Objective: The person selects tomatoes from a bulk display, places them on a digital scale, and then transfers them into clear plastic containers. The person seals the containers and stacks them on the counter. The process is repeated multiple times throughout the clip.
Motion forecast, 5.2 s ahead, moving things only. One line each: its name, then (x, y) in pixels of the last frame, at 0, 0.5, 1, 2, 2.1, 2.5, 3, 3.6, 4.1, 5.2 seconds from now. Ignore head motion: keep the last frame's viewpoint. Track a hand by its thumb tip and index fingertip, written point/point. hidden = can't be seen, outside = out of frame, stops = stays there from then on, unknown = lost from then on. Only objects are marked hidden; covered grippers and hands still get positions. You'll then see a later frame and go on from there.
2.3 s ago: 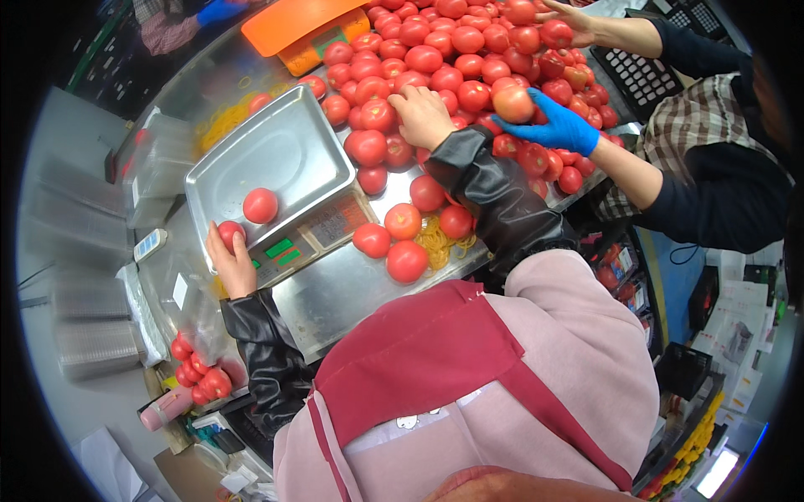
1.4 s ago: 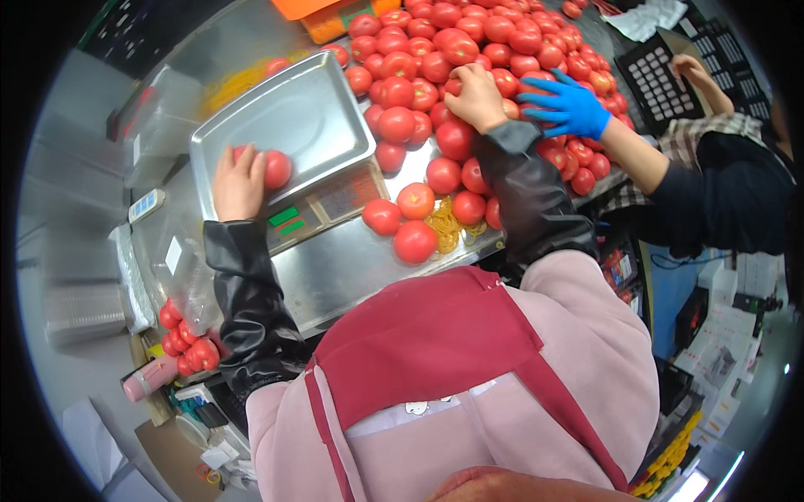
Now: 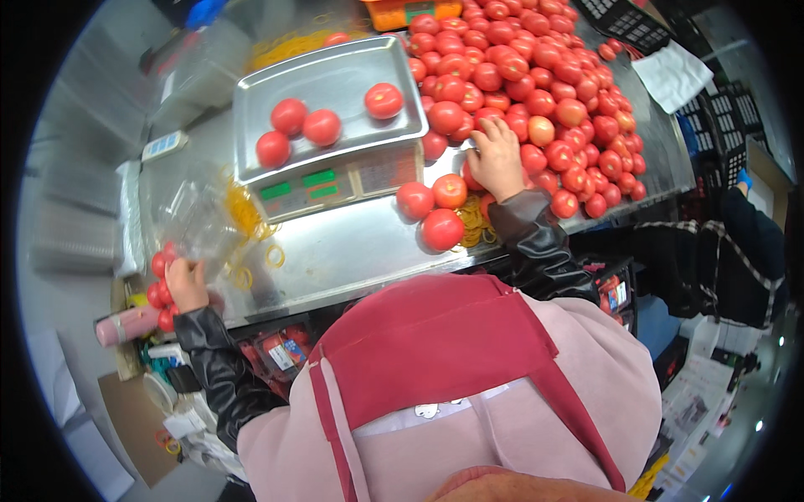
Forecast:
red tomato: (322, 127) (322, 127) (322, 127) (322, 127) (322, 127) (322, 127) (322, 127) (322, 127) (375, 187) hidden
red tomato: (289, 117) (289, 117) (289, 117) (289, 117) (289, 117) (289, 117) (289, 117) (289, 117) (289, 117) (367, 265)
red tomato: (273, 148) (273, 148) (273, 148) (273, 148) (273, 148) (273, 148) (254, 151) hidden hidden (334, 235)
red tomato: (383, 100) (383, 100) (383, 100) (383, 100) (383, 100) (368, 76) (404, 105) (378, 223) stops
red tomato: (415, 201) (415, 201) (407, 184) hidden hidden hidden hidden hidden hidden hidden
clear plastic clamshell box: (201, 226) (264, 238) (350, 244) (365, 246) stops
left hand: (200, 262)/(193, 268) (280, 271)/(281, 252) (297, 238)/(270, 220) (319, 233)/(322, 225) (323, 232)/(326, 222) (310, 213)/(296, 196) (269, 150)/(252, 133) (384, 248)/(389, 210) (385, 243)/(383, 210) (364, 222)/(369, 210)
right hand: (473, 150)/(474, 135) (500, 145)/(503, 133) (406, 196)/(402, 160) (481, 100)/(494, 78) (493, 105)/(502, 85) (383, 90)/(379, 55) (420, 77)/(392, 98) (350, 157)/(347, 136) (363, 212)/(352, 171) (386, 269)/(372, 247)

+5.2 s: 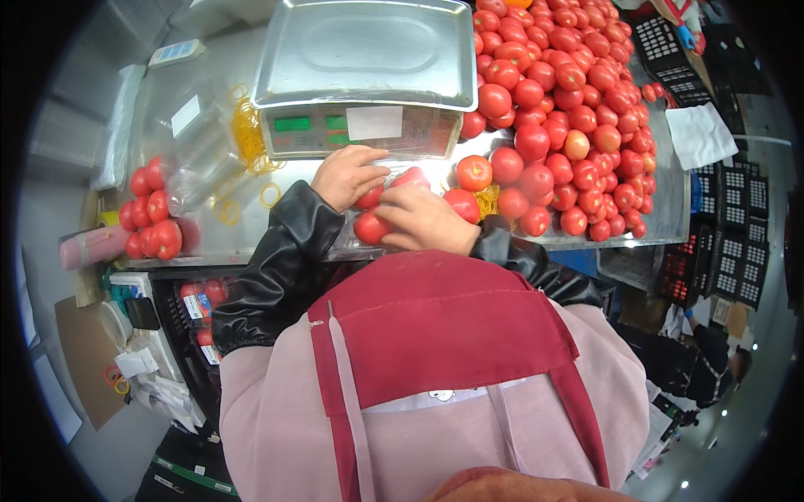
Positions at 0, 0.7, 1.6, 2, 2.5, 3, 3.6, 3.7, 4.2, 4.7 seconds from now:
large red tomato: (460, 207) (460, 207) (445, 210) (560, 102) stops
clear plastic clamshell box: (387, 207) (376, 201) (369, 200) (390, 213) (386, 212) (408, 218) (449, 221) (467, 223) (440, 180) (584, 324)
yellow rubber band: hidden hidden hidden hidden hidden (450, 190) (491, 124) (485, 113) (473, 196) hidden
left hand: (377, 181)/(385, 169) (326, 208)/(316, 189) (300, 191)/(357, 163) (320, 196)/(365, 166) (318, 199)/(363, 170) (347, 189)/(383, 167) (411, 182)/(439, 166) (435, 190)/(453, 181) (389, 160)/(408, 146) (501, 233)/(511, 214)
right hand: (392, 236)/(384, 209) (431, 232)/(423, 218) (448, 227)/(449, 190) (529, 157)/(541, 143) (457, 199)/(462, 195) (442, 200)/(447, 195) (544, 112)/(497, 87) (541, 84)/(486, 65) (511, 225)/(520, 180) (570, 337)/(571, 318)

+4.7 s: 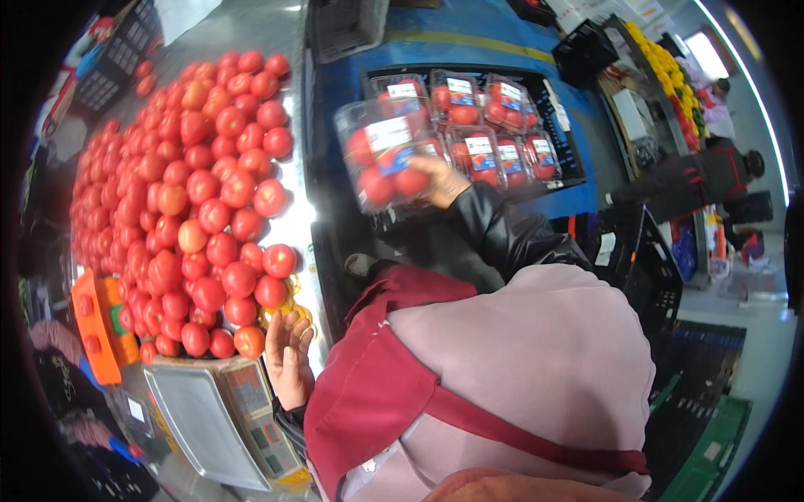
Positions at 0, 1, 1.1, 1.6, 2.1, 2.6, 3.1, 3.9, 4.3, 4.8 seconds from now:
red tomato: hidden (215, 214) (215, 213) (223, 421) (215, 422) stops
red tomato: hidden hidden hidden (218, 250) (215, 299) (232, 451) (215, 463) stops
red tomato: hidden hidden hidden hidden hidden (195, 259) (241, 470) stops
red tomato: hidden hidden hidden hidden hidden hidden (182, 301) (199, 383) stops
left hand: (287, 349)/(274, 314) (300, 369)/(289, 352) (301, 380)/(288, 364) (229, 407)/(211, 411) (245, 369)/(218, 360) (233, 441)/(214, 452) (239, 460)/(231, 469) (278, 482)/(268, 501) (339, 485)/(335, 484) (336, 495)/(337, 501)
right hand: (415, 161)/(393, 157) (230, 213)/(203, 208) (223, 215)/(200, 208) (220, 254)/(211, 235) (212, 292)/(206, 278) (192, 271)/(188, 243) (188, 304)/(171, 295) (194, 355)/(170, 349) (224, 290)/(200, 278) (226, 293)/(204, 279)

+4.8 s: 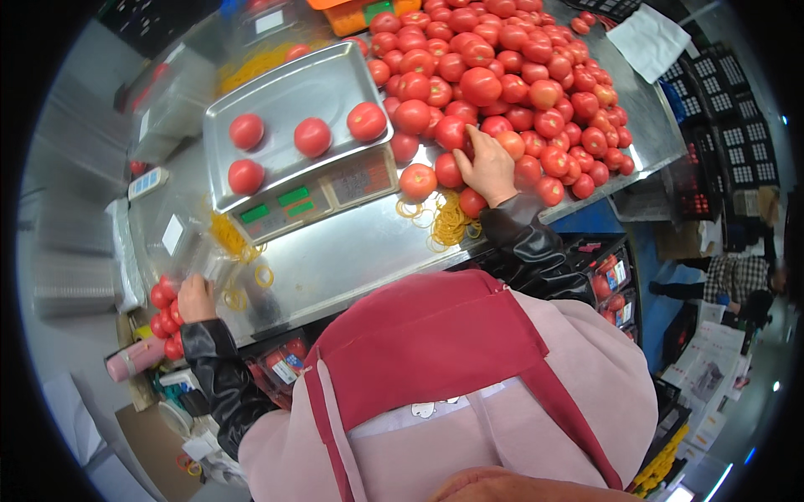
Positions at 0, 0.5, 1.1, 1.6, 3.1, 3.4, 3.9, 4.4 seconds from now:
red tomato: (312, 137) (312, 137) (312, 137) (312, 137) (312, 137) (312, 137) (330, 128) (359, 275)
red tomato: (246, 177) (246, 177) (246, 177) (246, 177) (253, 233) hidden hidden hidden
red tomato: (367, 122) (367, 122) (329, 94) (339, 100) (363, 194) (344, 262) (346, 245) (346, 245)
clear plastic clamshell box: (188, 248) (318, 250) (355, 251) (359, 252) (323, 273) stops
left hand: (207, 282)/(200, 285) (332, 279)/(329, 272) (297, 241)/(275, 225) (319, 245)/(307, 221) (238, 232)/(250, 206) (337, 272)/(331, 240) (345, 263)/(331, 227) (347, 263)/(331, 229)
right hand: (458, 151)/(470, 127) (440, 143)/(457, 112) (335, 118)/(335, 84) (436, 108)/(437, 94) (360, 209)/(342, 183) (343, 250)/(332, 227) (306, 149)/(315, 119) (275, 178)/(267, 160)

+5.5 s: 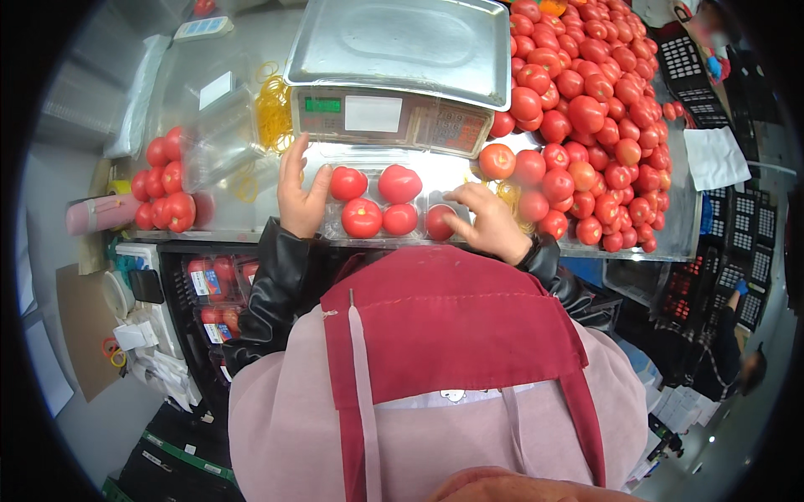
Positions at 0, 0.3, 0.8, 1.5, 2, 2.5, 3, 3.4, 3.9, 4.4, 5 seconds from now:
small red tomato: (441, 222) (458, 214) hidden hidden hidden hidden hidden hidden hidden hidden hidden
clear plastic clamshell box: (374, 201) (376, 200) (373, 201) (361, 166) (393, 192) (407, 189) (418, 194) (399, 187) (407, 191) (475, 220) (585, 317)
yellow rubber band: hidden hidden hidden hidden (460, 184) (451, 193) hidden hidden hidden (517, 178) hidden
left hand: (330, 165)/(318, 132) (298, 137)/(313, 121) (332, 222)/(319, 198) (303, 192)/(331, 157) (320, 170)/(375, 154) (333, 166)/(384, 150) (347, 156)/(394, 154) (322, 170)/(376, 140) (343, 160)/(380, 152) (416, 161)/(444, 167) (537, 272)/(550, 240)
right hand: (446, 225)/(444, 198) (458, 221)/(457, 193) (432, 231)/(425, 207) (423, 219)/(422, 212) (469, 187)/(474, 190) (458, 195)/(459, 191) (442, 182)/(445, 179) (435, 191)/(440, 185) (420, 167)/(420, 158) (548, 163)/(496, 140) (574, 336)/(574, 311)

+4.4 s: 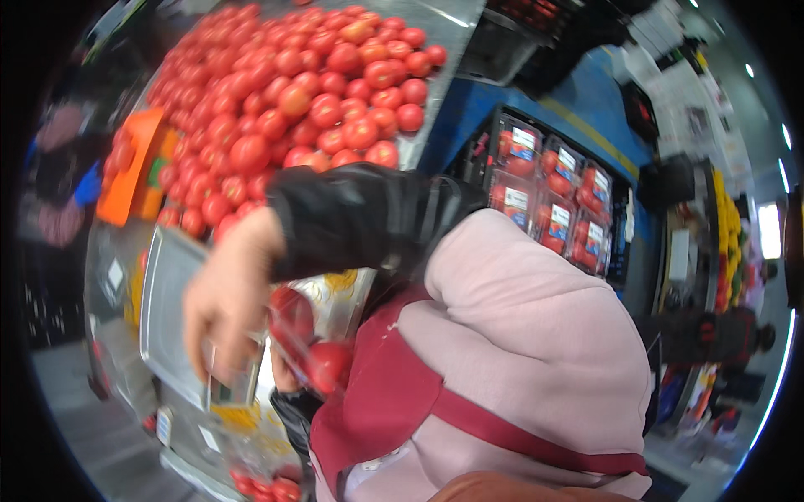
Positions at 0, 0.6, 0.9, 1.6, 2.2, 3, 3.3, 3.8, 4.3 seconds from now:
large red tomato: (249, 153) (249, 153) (249, 153) (249, 153) (240, 166) (196, 322) stops
clear plastic clamshell box: (308, 339) (464, 206) (619, 215) hidden hidden hidden hidden hidden hidden
red tomato: hidden hidden hidden hidden hidden (223, 278) (194, 373) (201, 362) (201, 356)
red tomato: hidden hidden hidden hidden hidden hidden hidden (314, 207) (210, 281)
left hand: (269, 349)/(281, 320) (369, 292)/(362, 238) (348, 278)/(350, 253) (350, 297)/(346, 276) (306, 334)/(275, 321) (226, 317)/(211, 304) (201, 361)/(181, 363) (216, 353)/(193, 349) (226, 387)/(196, 392)
right hand: (217, 360)/(217, 368) (493, 219)/(465, 208) (621, 225)/(619, 221) (365, 145)/(356, 134) (241, 191)/(232, 152) (230, 281)/(213, 264) (285, 160)/(284, 149) (319, 218)/(296, 195) (216, 271)/(197, 257)

